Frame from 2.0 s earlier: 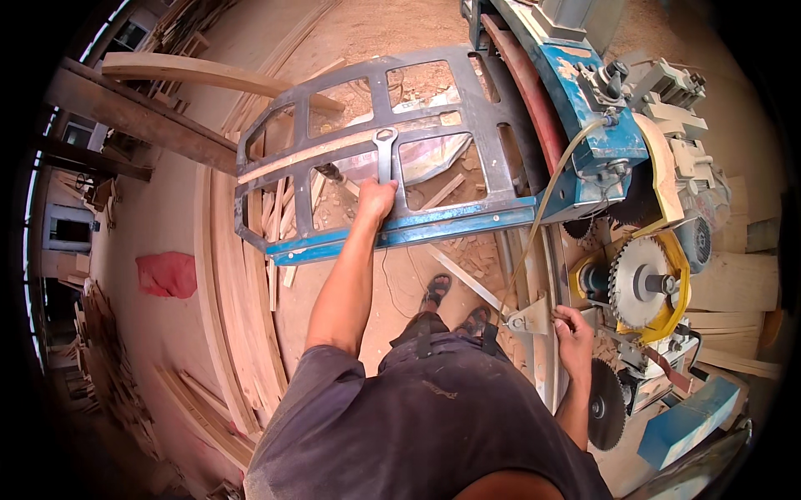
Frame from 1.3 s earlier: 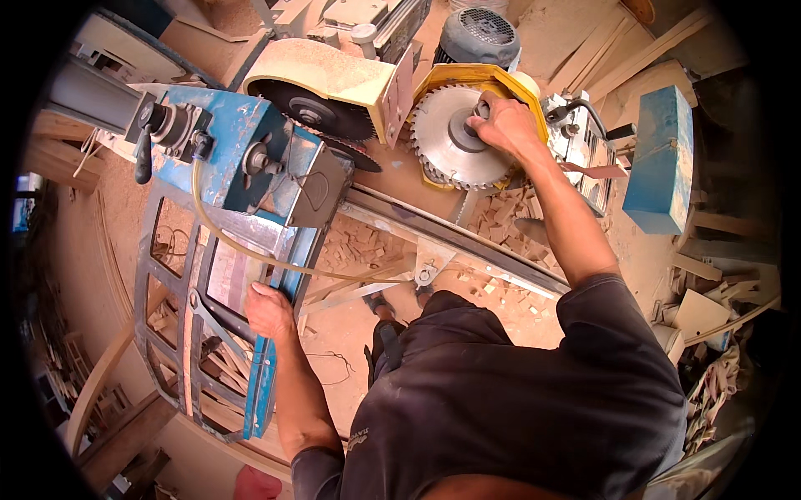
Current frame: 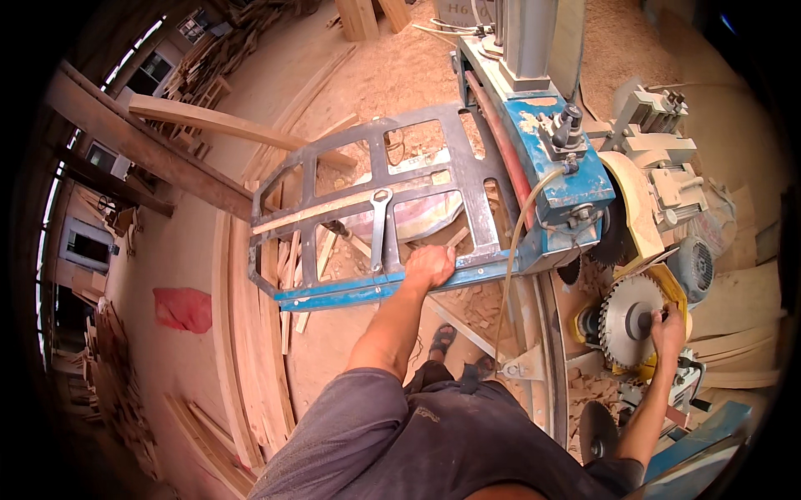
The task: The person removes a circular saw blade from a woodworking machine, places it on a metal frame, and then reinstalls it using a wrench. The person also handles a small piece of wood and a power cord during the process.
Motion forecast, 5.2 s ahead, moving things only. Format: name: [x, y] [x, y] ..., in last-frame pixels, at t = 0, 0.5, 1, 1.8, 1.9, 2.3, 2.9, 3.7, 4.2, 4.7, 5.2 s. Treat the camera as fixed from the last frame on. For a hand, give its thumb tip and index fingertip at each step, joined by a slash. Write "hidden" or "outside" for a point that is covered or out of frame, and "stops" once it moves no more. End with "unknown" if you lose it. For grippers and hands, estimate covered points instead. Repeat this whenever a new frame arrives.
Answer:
dark arbor nut: [660, 319] [656, 319] [656, 316] [662, 318] [659, 317] [657, 320] [660, 317] [657, 325] [529, 351] [455, 265] [447, 264]
left hand: [449, 249]/[441, 260] [451, 249]/[442, 259] [447, 250]/[440, 257] [447, 247]/[436, 256] [448, 248]/[436, 257] [447, 248]/[437, 254] [440, 246]/[435, 249] [446, 249]/[436, 256] [449, 250]/[440, 257] [425, 248]/[427, 243] [337, 308]/[339, 305]
right hand: [661, 315]/[666, 306] [656, 319]/[661, 307] [651, 321]/[659, 310] [654, 315]/[661, 307] [650, 321]/[658, 314] [647, 319]/[653, 309] [646, 317]/[655, 309] [646, 335]/[655, 317] [515, 356]/[527, 348] [461, 267]/[464, 252] [456, 265]/[456, 251]

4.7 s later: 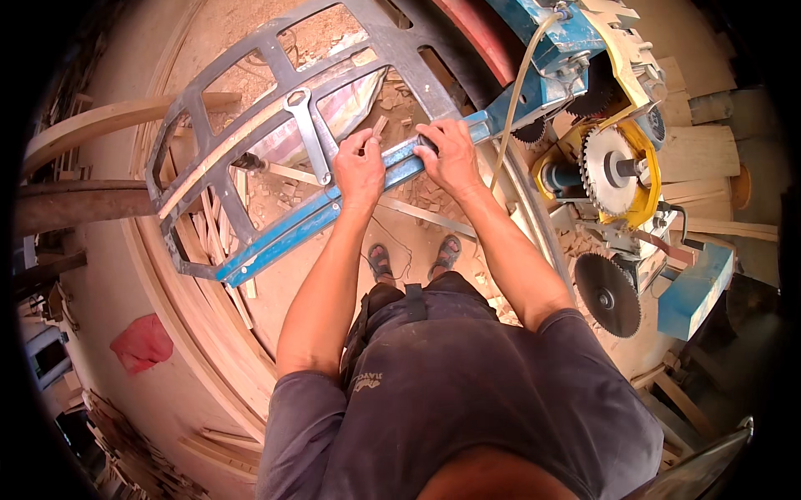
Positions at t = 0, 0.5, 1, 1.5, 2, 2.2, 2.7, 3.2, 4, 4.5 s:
dark arbor nut: [427, 144] [417, 145] [292, 252] [236, 200] [229, 214] stops
dark cylindrical spacer sleeve: [626, 167] [626, 167] [626, 167] [626, 167] [626, 167] [626, 167] [621, 166] [659, 163] [320, 267] [231, 259]
left hand: [371, 140]/[370, 135] [295, 256]/[296, 250] [310, 262]/[285, 237] [247, 205]/[230, 188] [239, 214]/[221, 196] [248, 221]/[230, 204] [290, 303]/[269, 288] [374, 266]/[361, 250] [356, 269]/[334, 226] [274, 252]/[253, 230]
right hand: [425, 147]/[426, 127] [415, 148]/[411, 131] [296, 263]/[272, 229] [387, 264]/[384, 238] [545, 240]/[551, 226] [617, 212]/[612, 202] [633, 168]/[619, 158] [667, 166]/[650, 147] [357, 230]/[346, 220] [274, 230]/[268, 226]

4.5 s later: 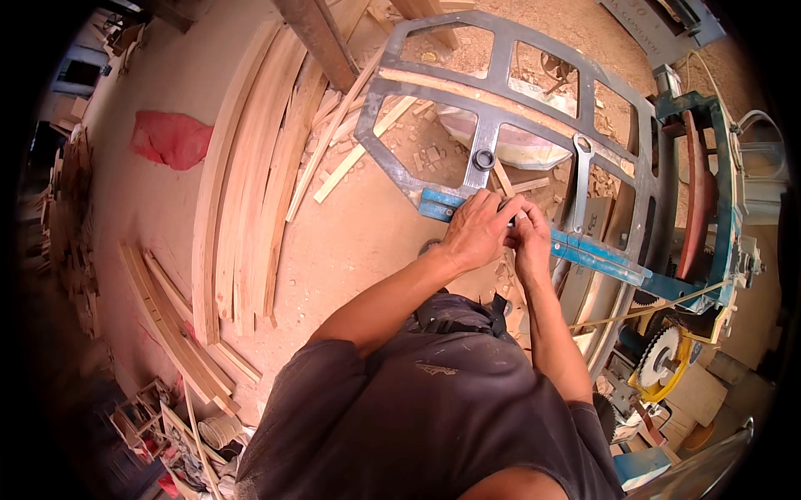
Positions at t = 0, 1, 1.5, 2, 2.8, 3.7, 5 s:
dark cylindrical spacer sleeve: [511, 212] [494, 212] [392, 156] [369, 129] [343, 120] [368, 130] [368, 130]
left hand: [506, 230]/[520, 203] [488, 228]/[503, 188] [403, 166]/[384, 133] [377, 138]/[357, 111] [355, 133]/[326, 106] [637, 353]/[651, 348] [647, 357]/[676, 345]
right hand: [517, 215]/[508, 203] [502, 209]/[492, 194] [550, 305]/[550, 292] [532, 317]/[532, 303] [584, 367]/[585, 360] [588, 388]/[592, 383] [574, 392]/[580, 389]

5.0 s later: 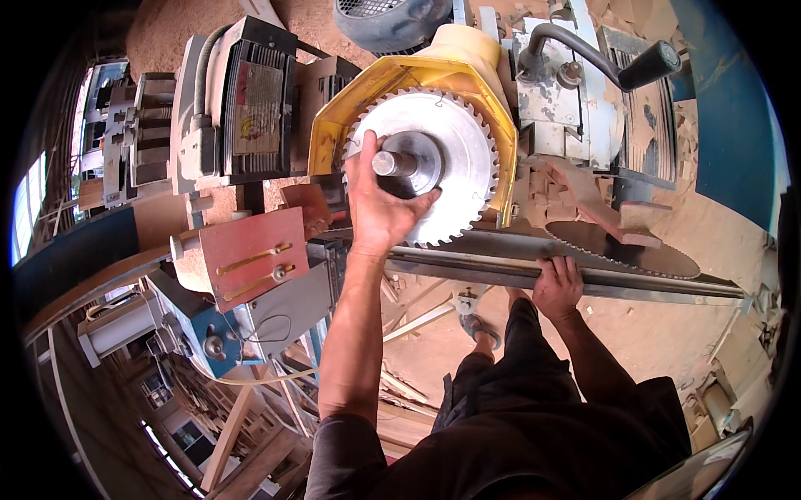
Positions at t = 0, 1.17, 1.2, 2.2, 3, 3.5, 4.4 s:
gray metal flange washer: [409, 164] [416, 158] [416, 156] [419, 327] [338, 425] [338, 415] [325, 431]
dark metal flange washer: hidden hidden hidden [414, 166] [414, 166] [414, 166] [423, 144]
left hand: [431, 194]/[371, 130] [449, 177]/[379, 116] [450, 177]/[382, 113] [413, 332]/[403, 295] [349, 422]/[316, 427] [350, 413]/[317, 420] [352, 427]/[322, 435]
right hand: [546, 273]/[543, 260] [552, 261]/[547, 251] [552, 261]/[547, 250] [427, 365]/[412, 312] [390, 416]/[374, 403] [402, 411]/[386, 405] [426, 170]/[431, 108]

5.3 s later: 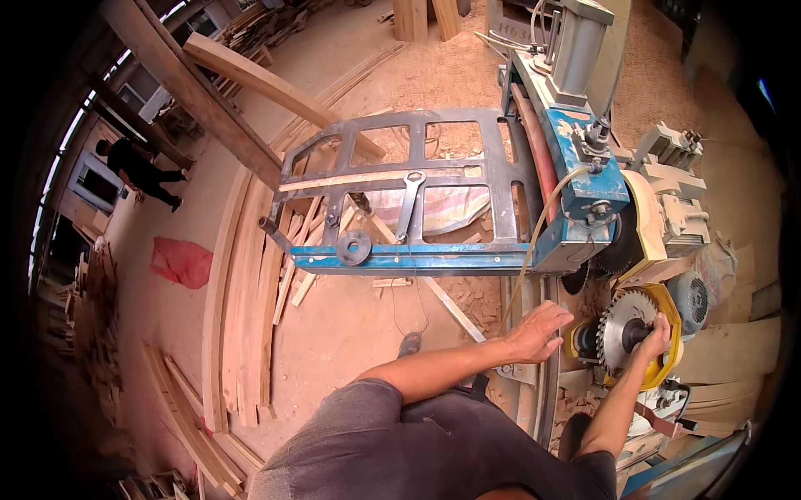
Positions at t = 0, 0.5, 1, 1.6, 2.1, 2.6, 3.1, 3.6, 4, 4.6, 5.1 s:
left hand: [557, 340]/[569, 316] [612, 350]/[624, 309] [621, 351]/[634, 313] [621, 352]/[642, 316] [628, 352]/[648, 319] [624, 354]/[650, 322] [620, 356]/[649, 323] [626, 344]/[650, 317] [628, 348]/[657, 313] [630, 348]/[657, 302] [635, 316]/[636, 300]
right hand: [658, 315]/[660, 312] [657, 320]/[655, 320] [655, 322]/[652, 323] [651, 323]/[650, 323] [652, 324]/[655, 320] [657, 323]/[660, 318] [652, 346]/[649, 340] [639, 336]/[640, 335] [632, 340]/[634, 340] [641, 347]/[642, 336] [644, 346]/[646, 336]

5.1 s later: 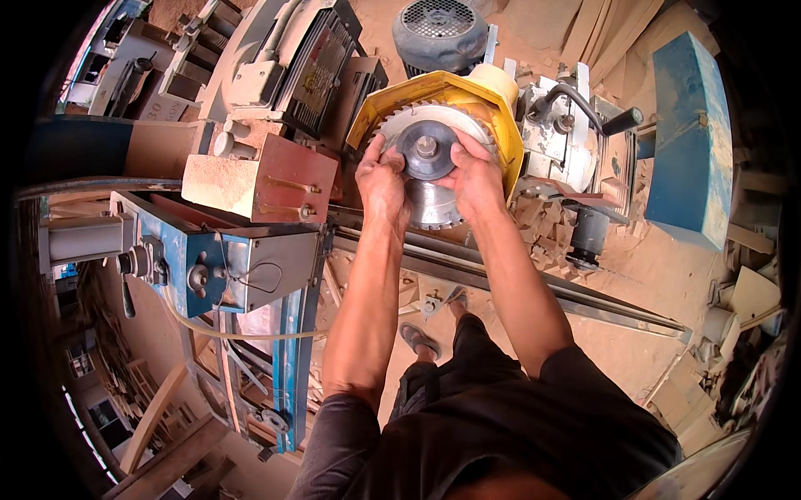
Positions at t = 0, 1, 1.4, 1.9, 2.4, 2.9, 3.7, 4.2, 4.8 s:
gray metal flange washer: [274, 420] [274, 420] [274, 420] [283, 415] [291, 410] [289, 408] [252, 388] [239, 411] [239, 411]
dark metal flange washer: [427, 150] [419, 321] [330, 399] [277, 414] [285, 411] [285, 408] [249, 389] [238, 410] [238, 410]
left hand: [400, 152]/[385, 135] [402, 321]/[391, 297] [311, 405]/[306, 391] [271, 415]/[264, 412] [286, 410]/[269, 408] [279, 404]/[262, 397] [245, 391]/[244, 392] [238, 418]/[232, 416] [382, 234]/[368, 220]
right hand: [454, 142]/[444, 128] [420, 340]/[414, 319] [350, 415]/[341, 398] [370, 411]/[363, 401] [392, 394]/[387, 384] [376, 395]/[372, 386] [416, 377]/[412, 370] [427, 303]/[424, 292] [459, 112]/[472, 93]

